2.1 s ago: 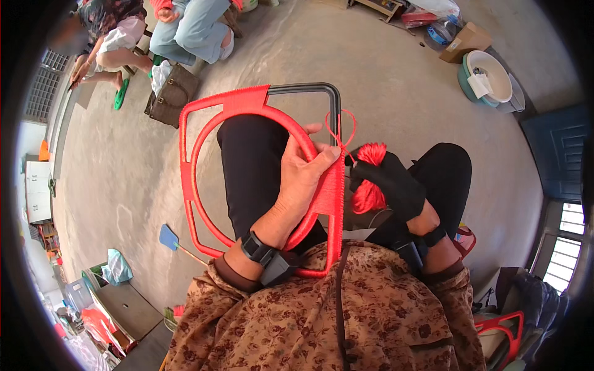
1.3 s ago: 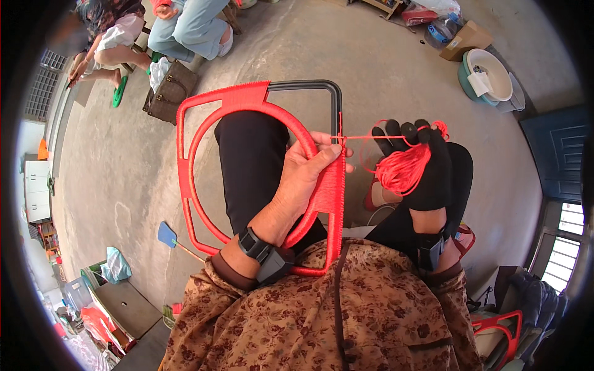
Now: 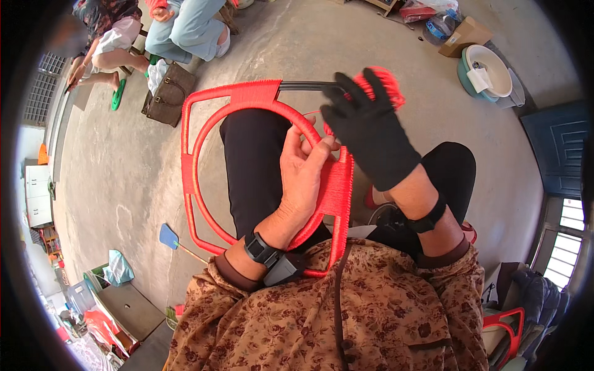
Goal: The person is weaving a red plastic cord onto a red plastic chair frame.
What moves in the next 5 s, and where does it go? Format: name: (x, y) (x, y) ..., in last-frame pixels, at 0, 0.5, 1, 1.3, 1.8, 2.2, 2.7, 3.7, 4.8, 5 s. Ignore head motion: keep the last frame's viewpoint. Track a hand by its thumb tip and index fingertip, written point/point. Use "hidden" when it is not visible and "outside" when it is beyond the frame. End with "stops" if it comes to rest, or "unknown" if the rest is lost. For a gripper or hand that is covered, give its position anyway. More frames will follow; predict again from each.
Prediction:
bundle of red plastic cord: (379, 87) (327, 91) (441, 148) (491, 198) (371, 157) (404, 163) (380, 155) (400, 171) (328, 118) (328, 119)
left hand: (327, 138)/(319, 122) (327, 136)/(342, 143) (338, 144)/(339, 146) (339, 143)/(337, 139) (336, 141)/(333, 131) (339, 144)/(339, 140) (340, 141)/(342, 146) (344, 148)/(340, 154) (333, 138)/(331, 131) (333, 142)/(331, 130)
right hand: (352, 119)/(340, 98) (333, 130)/(329, 125) (468, 142)/(458, 132) (503, 173)/(493, 165) (360, 156)/(359, 133) (379, 154)/(381, 152) (362, 150)/(363, 141) (400, 147)/(398, 161) (339, 129)/(333, 104) (324, 133)/(326, 108)

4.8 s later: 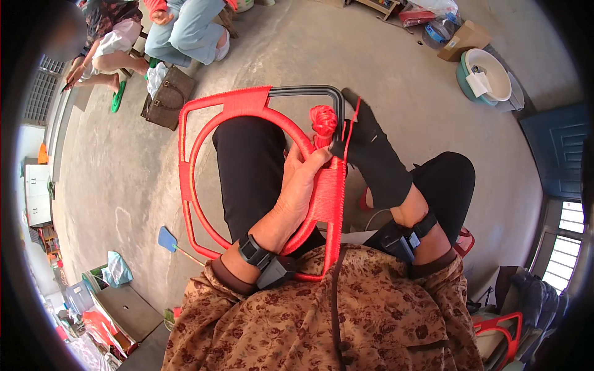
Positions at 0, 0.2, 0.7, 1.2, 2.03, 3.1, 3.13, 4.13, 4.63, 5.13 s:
bundle of red plastic cord: (323, 126) (323, 127) (412, 189) (379, 179) (401, 192) (400, 121) (390, 105) (442, 135) (394, 169) (401, 172)
left hand: (328, 146)/(327, 139) (328, 150)/(326, 138) (334, 152)/(330, 149) (334, 154)/(322, 142) (327, 150)/(329, 143) (338, 151)/(337, 148) (339, 150)/(336, 145) stops
right hand: (334, 138)/(329, 112) (319, 141)/(322, 116) (407, 178)/(402, 166) (372, 166)/(363, 156) (396, 170)/(393, 174) (408, 117)/(402, 98) (398, 119)/(394, 92) (454, 147)/(447, 135) (385, 158)/(378, 144) (378, 159)/(379, 154)

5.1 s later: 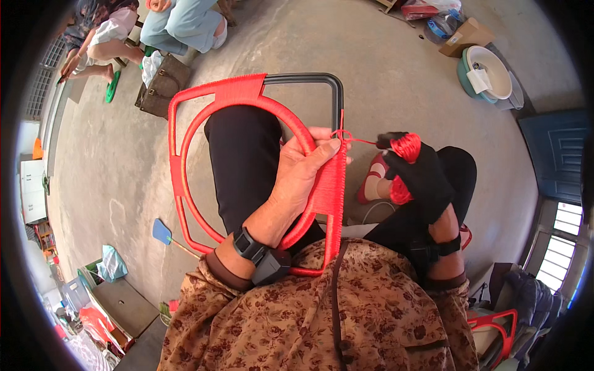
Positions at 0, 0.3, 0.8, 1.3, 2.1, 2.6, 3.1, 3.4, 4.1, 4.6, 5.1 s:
red cord-wrapped chair frame: (254, 173) (256, 173) (256, 173) (257, 173) (254, 176) (269, 163) (279, 160) (275, 157) (276, 157) (276, 163) (277, 169)
bundle of red plastic cord: (404, 165) (370, 150) (388, 159) (407, 160) (414, 170) (417, 174) stops
left hand: (336, 141)/(336, 137) (336, 141)/(336, 137) (339, 143)/(339, 137) (334, 137)/(336, 142) (299, 126)/(304, 138) (287, 126)/(295, 133) (294, 123)/(304, 132) (292, 124)/(301, 132) (292, 123)/(302, 133) (302, 125)/(309, 135) (320, 132)/(326, 138)
right hand: (383, 151)/(383, 146) (354, 149)/(355, 138) (370, 136)/(371, 144) (414, 128)/(403, 130) (428, 225)/(427, 213) (380, 230)/(379, 228) (395, 215)/(394, 213) (393, 219)/(393, 216) (395, 246)/(395, 244) (441, 218)/(443, 216) (472, 199)/(468, 183)

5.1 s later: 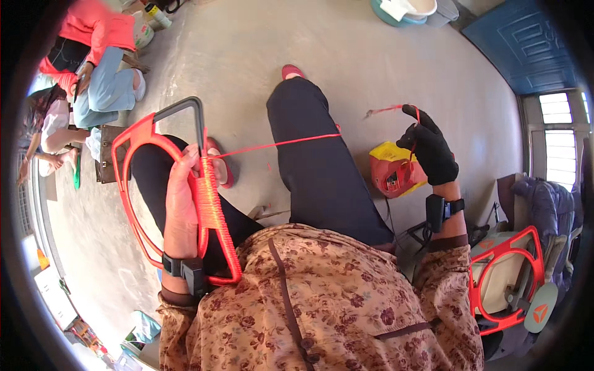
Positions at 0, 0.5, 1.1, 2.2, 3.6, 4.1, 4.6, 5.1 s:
red cord-wrapped chair frame: (168, 198) (185, 184) (185, 184) (185, 184) (183, 187) (175, 193) (175, 193) (173, 200)
small silver folding knife: (373, 113) (325, 50) (258, 127) (276, 102) (278, 152) (369, 75) (388, 136) hidden
left hand: (190, 148)/(204, 149) (177, 157)/(167, 154) (239, 129)/(249, 133) (241, 140)/(236, 136) (253, 147)/(246, 146) (263, 159)/(257, 157) (206, 151)/(198, 147) (179, 157)/(192, 154)
right hand: (414, 130)/(404, 114) (362, 67)/(353, 70) (303, 142)/(296, 143) (278, 122)/(278, 99) (306, 164)/(285, 153) (375, 75)/(367, 79) (385, 130)/(383, 126) (368, 139)/(369, 132)

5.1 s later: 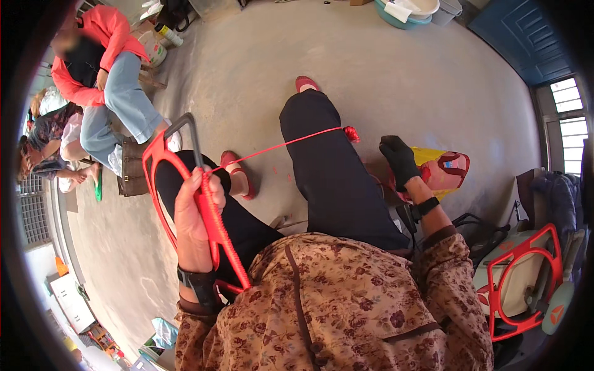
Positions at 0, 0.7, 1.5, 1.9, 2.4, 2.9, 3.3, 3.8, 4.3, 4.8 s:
red cord-wrapped chair frame: (187, 209) (173, 228) (174, 224) (173, 224) (166, 228) (166, 231) (168, 228) (165, 228) (171, 228) (172, 224)
bundle of red plastic cord: (352, 134) (414, 115) (223, 142) (222, 144) (374, 111) (360, 125) (287, 161) (294, 141) (296, 94) (198, 129)
left hand: (195, 171)/(207, 168) (200, 164)/(214, 165) (218, 165)/(216, 151) (219, 168)/(220, 152) (215, 165)/(219, 161) (217, 165)/(219, 165) (216, 165)/(218, 152) (218, 167)/(222, 163) (223, 162)/(228, 160) (220, 160)/(218, 150)
right hand: (380, 145)/(381, 138) (410, 109)/(403, 101) (230, 148)/(225, 151) (211, 162)/(204, 133) (378, 80)/(368, 78) (341, 116)/(336, 104) (256, 168)/(255, 162) (272, 105)/(271, 118) (263, 82)/(265, 71) (213, 133)/(200, 120)

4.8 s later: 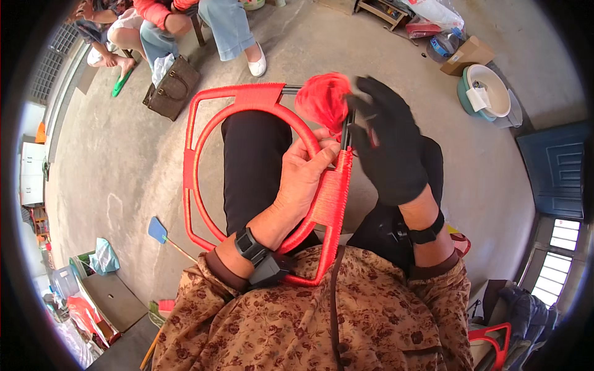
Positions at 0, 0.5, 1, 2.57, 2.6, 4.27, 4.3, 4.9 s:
red cord-wrapped chair frame: (265, 180) (264, 180) (262, 180) (259, 179) (259, 179) (253, 181) (252, 180) (259, 180)
bundle of red plastic cord: (325, 102) (426, 125) (459, 186) (412, 187) (413, 188) (351, 117) (362, 115) (479, 195)
left hand: (335, 146)/(331, 134) (338, 150)/(343, 154) (337, 149)/(342, 154) (334, 148)/(333, 146) (335, 148)/(333, 147) (335, 147)/(331, 137) (335, 146)/(331, 137) (333, 144)/(334, 151)
right hand: (360, 122)/(357, 103) (453, 145)/(440, 134) (470, 174)/(462, 160) (390, 184)/(391, 175) (391, 186)/(393, 176) (364, 126)/(371, 102) (375, 125)/(381, 104) (490, 176)/(484, 168)

